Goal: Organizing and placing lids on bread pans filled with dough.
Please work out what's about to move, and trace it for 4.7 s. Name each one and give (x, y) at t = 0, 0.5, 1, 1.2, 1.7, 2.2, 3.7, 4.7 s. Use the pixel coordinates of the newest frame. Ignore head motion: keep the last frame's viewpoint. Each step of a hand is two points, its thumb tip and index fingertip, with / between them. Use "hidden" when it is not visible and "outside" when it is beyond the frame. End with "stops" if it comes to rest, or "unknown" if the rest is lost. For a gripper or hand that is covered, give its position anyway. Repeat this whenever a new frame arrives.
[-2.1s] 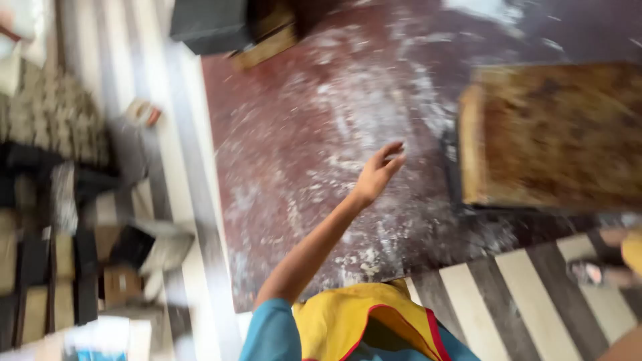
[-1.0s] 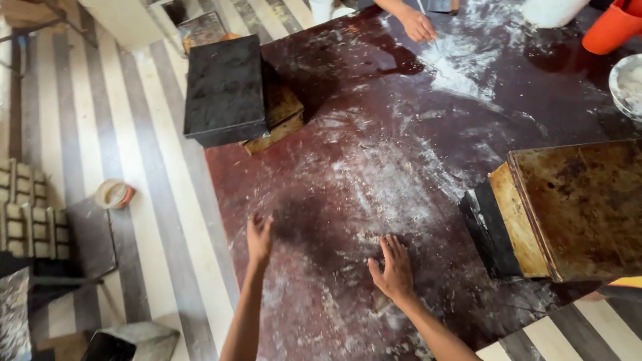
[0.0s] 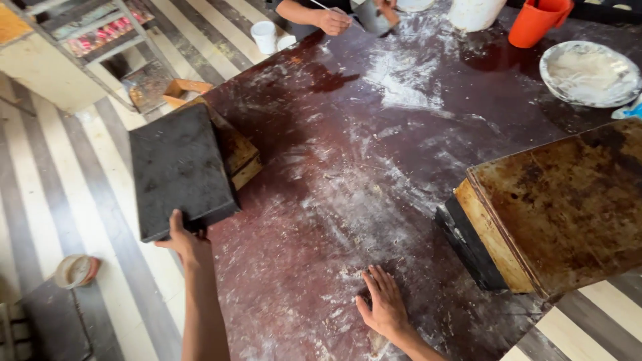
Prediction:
black rectangular metal pan lid: (181, 170) (223, 230) (239, 239) (232, 244) (251, 260) (267, 285) outside outside
left hand: (176, 211)/(153, 228) (210, 267)/(186, 267) (219, 266)/(201, 264) (218, 271)/(200, 270) (215, 268)/(192, 257) (230, 297)/(212, 290) outside outside/(320, 345)
right hand: (358, 297)/(366, 270) (356, 301)/(366, 276) (358, 305)/(370, 280) (358, 305)/(370, 279) (360, 307)/(370, 280) (363, 312)/(373, 285) (518, 351)/(500, 338) (514, 353)/(505, 339)

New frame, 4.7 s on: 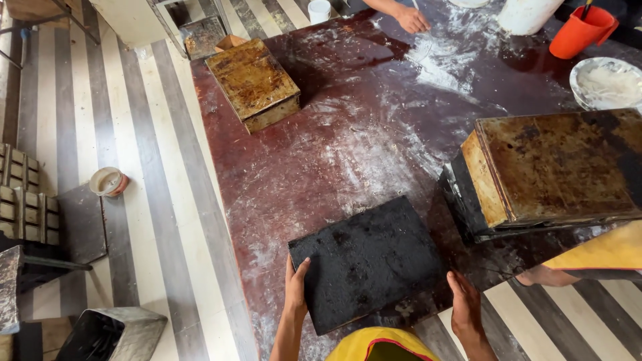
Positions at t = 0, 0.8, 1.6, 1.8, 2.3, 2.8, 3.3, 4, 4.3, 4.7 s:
black rectangular metal pan lid: (367, 263) (372, 262) (276, 229) (263, 225) (279, 241) (297, 258) (300, 242) (301, 239) (305, 241) (306, 250)
black triple loaf pan with dough: hidden hidden (382, 262) (385, 260) (386, 269) (386, 252) (393, 254) stops
left hand: (307, 260)/(298, 247) (306, 263)/(302, 246) (260, 315)/(224, 313) (259, 289)/(225, 281) (272, 286)/(254, 277) (278, 299)/(266, 274) (286, 268)/(273, 240) (287, 267)/(273, 238) (295, 268)/(279, 240) (304, 272)/(294, 239)
right hand: (452, 274)/(449, 267) (453, 272)/(451, 266) (446, 219)/(439, 209) (447, 245)/(450, 232) (436, 249)/(441, 236) (423, 210)/(425, 198) (423, 206)/(420, 192) (408, 200)/(400, 200) (403, 195)/(396, 196) (394, 198)/(388, 199)

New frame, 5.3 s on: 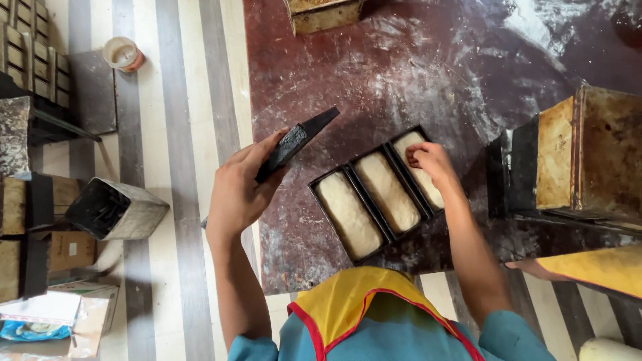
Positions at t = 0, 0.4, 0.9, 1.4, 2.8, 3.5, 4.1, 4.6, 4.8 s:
black rectangular metal pan lid: (286, 150) (287, 149) (289, 146) (288, 150) (274, 182) (319, 192) stops
left hand: (284, 171)/(282, 128) (285, 170)/(285, 126) (287, 167)/(289, 123) (288, 169)/(292, 123) (266, 207)/(262, 172) (355, 183)/(361, 148) stops
right hand: (416, 151)/(408, 151) (431, 158)/(423, 155) (438, 179)/(429, 181) (433, 180)/(426, 183) (420, 158)/(412, 158) (426, 164)/(418, 164) (420, 172)/(415, 172) (418, 183)/(414, 182) (421, 182)/(415, 183)

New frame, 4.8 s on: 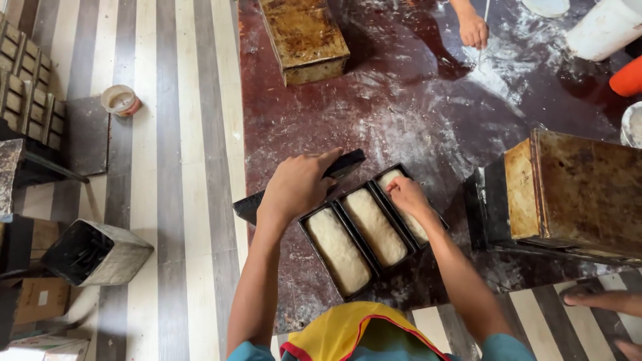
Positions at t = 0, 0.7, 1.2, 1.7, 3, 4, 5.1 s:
black rectangular metal pan lid: (299, 186) (300, 183) (297, 181) (299, 184) (318, 175) (316, 163) (321, 167)
left hand: (330, 181)/(338, 146) (334, 184)/(340, 145) (330, 179)/(339, 142) (330, 181)/(339, 144) (338, 165)/(356, 137) (336, 156)/(358, 130) (341, 162)/(364, 133)
right hand: (394, 187)/(389, 188) (400, 190)/(396, 192) (413, 204)/(406, 204) (421, 221)/(415, 221) (428, 222)/(426, 220) (410, 213)/(403, 212) (402, 192)/(395, 193)

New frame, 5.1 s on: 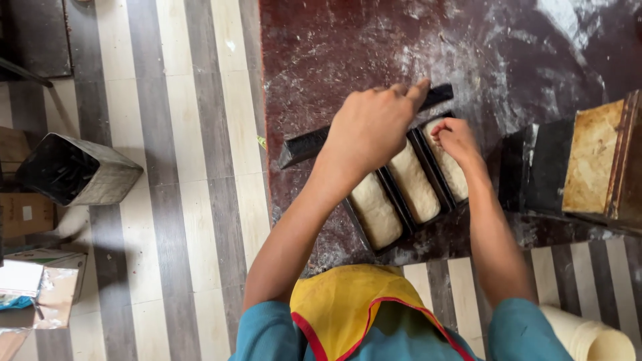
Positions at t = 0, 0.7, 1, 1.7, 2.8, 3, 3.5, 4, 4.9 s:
black rectangular metal pan lid: (365, 123) (367, 121) (368, 120) (371, 121) (361, 120) (365, 119) (354, 111) (360, 106) (365, 112)
left hand: (392, 115)/(422, 73) (393, 112)/(421, 72) (394, 112)/(422, 73) (393, 113)/(425, 71) (388, 103)/(412, 67) (389, 106)/(416, 68) (383, 101)/(409, 62) (387, 92)/(417, 55) (389, 102)/(417, 58)
right hand: (441, 132)/(432, 134) (449, 134)/(439, 124) (451, 136)/(441, 124) (445, 127)/(433, 115) (457, 147)/(449, 132) (473, 144)/(465, 129) (459, 155)/(450, 157) (429, 169)/(420, 165) (394, 146)/(388, 150)

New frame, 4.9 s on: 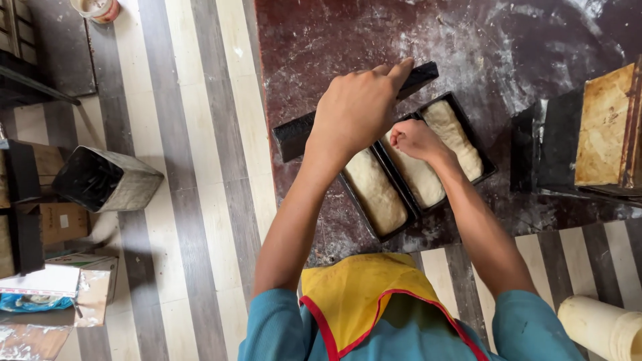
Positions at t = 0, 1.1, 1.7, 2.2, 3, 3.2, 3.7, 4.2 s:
black rectangular metal pan lid: (355, 107) (353, 100) (350, 100) (345, 98) (351, 101) (353, 101) (354, 98) (358, 98)
left hand: (379, 96)/(406, 51) (379, 88)/(404, 47) (377, 85)/(401, 47) (373, 84)/(399, 45) (379, 85)/(406, 48) (377, 91)/(407, 49) (381, 91)/(407, 46) (389, 83)/(409, 42)
right hand: (398, 141)/(392, 145) (415, 156)/(407, 157) (419, 175)/(412, 176) (422, 179)/(413, 185) (409, 158)/(402, 162) (402, 148)/(396, 150) (383, 139)/(378, 140) (344, 153)/(344, 129)

